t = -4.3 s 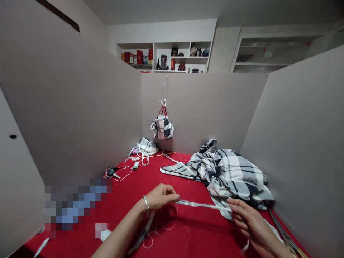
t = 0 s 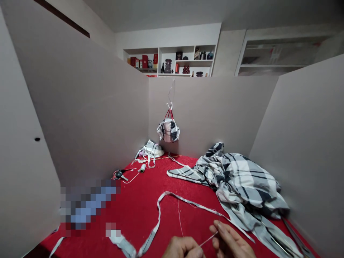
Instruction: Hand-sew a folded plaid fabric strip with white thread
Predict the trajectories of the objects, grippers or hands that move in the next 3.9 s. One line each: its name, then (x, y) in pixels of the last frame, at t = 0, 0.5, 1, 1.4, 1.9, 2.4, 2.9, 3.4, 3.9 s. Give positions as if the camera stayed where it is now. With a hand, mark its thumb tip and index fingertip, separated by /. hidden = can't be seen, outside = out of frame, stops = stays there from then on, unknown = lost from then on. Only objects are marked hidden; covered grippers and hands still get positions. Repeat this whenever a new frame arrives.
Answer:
narrow plaid fabric strip: (163, 195) (163, 195) (163, 195) (187, 206) (187, 195) (170, 196) (184, 193) (162, 194) (155, 196)
needle with white thread: hidden (210, 240) (222, 221) (251, 242) (248, 224) (246, 213) (242, 215) (247, 202) (284, 189)

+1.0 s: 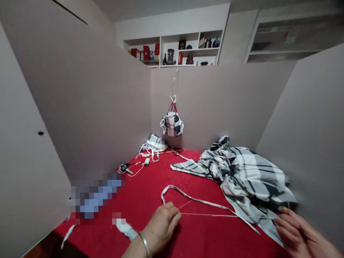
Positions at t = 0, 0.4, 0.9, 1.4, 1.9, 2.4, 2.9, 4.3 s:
narrow plaid fabric strip: (167, 188) (192, 200) (191, 189) (175, 190) (189, 187) (166, 187) (160, 190) (202, 197)
needle with white thread: (228, 216) (259, 236) (256, 219) (253, 207) (249, 209) (254, 197) (296, 185) (209, 209)
left hand: (181, 214)/(180, 228) (190, 199)/(196, 194) (189, 188)/(189, 192) (177, 188)/(178, 188) (189, 186)/(185, 190) (182, 179)/(175, 182) (166, 165)/(165, 170) (200, 193)/(199, 203)
right hand: (292, 212)/(302, 221) (324, 219)/(328, 224) unknown

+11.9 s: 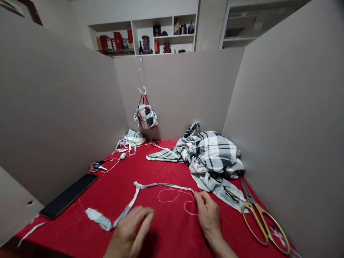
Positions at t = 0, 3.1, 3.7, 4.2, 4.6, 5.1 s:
narrow plaid fabric strip: (145, 186) (154, 188) (151, 187) (145, 182) (155, 186) (149, 184)
needle with white thread: (177, 196) (193, 201) (201, 201) (201, 201) (201, 201) (193, 196)
left hand: (150, 227)/(156, 226) (137, 181)/(133, 191) (137, 182)/(131, 191) (135, 177)/(131, 189) (145, 179)/(140, 185) (141, 179)/(139, 183)
right hand: (196, 192)/(198, 204) (227, 178)/(231, 179) (226, 173)/(229, 177) unknown

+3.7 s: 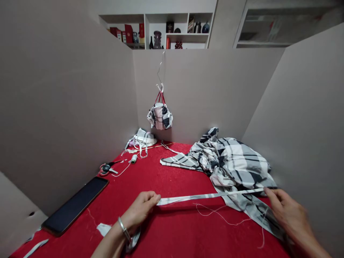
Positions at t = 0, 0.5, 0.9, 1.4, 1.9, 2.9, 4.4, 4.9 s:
narrow plaid fabric strip: (175, 200) (180, 199) (177, 199) (172, 196) (187, 200) (204, 198) (190, 205) (194, 211)
needle with white thread: (226, 219) (226, 219) (226, 219) (232, 218) (221, 230) (233, 231) (258, 233) (247, 243)
left hand: (163, 195)/(154, 205) (167, 192)/(161, 207) (167, 189)/(160, 195) (163, 189)/(159, 193) (188, 202)/(188, 198) (200, 197)/(201, 205) (200, 202)/(203, 205) (199, 202)/(194, 207)

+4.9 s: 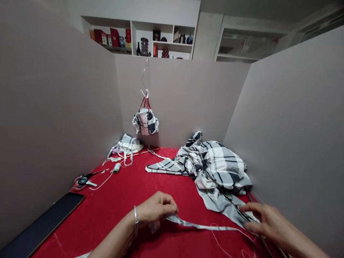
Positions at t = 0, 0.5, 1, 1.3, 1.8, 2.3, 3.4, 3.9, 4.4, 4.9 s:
narrow plaid fabric strip: (176, 219) (174, 214) (176, 205) (181, 209) (182, 208) (181, 210) (183, 208) stops
needle with white thread: (228, 244) (212, 246) (217, 235) (220, 233) (213, 223) (209, 220) (212, 221) stops
left hand: (180, 210)/(176, 215) (174, 205)/(175, 203) (169, 205)/(167, 208) (174, 209)/(171, 210) (174, 209)/(174, 208) (174, 207)/(174, 211) (170, 218)/(175, 212) (170, 212)/(175, 211) (167, 214)/(178, 215) (177, 209)/(171, 214)
right hand: (244, 220)/(237, 208) (188, 230)/(188, 230) (199, 210)/(206, 218) (206, 214)/(214, 222) (204, 211)/(211, 218) (205, 209)/(211, 216) (208, 212)/(214, 216) (207, 209)/(213, 214) (206, 212)/(211, 215) (207, 209)/(215, 214)

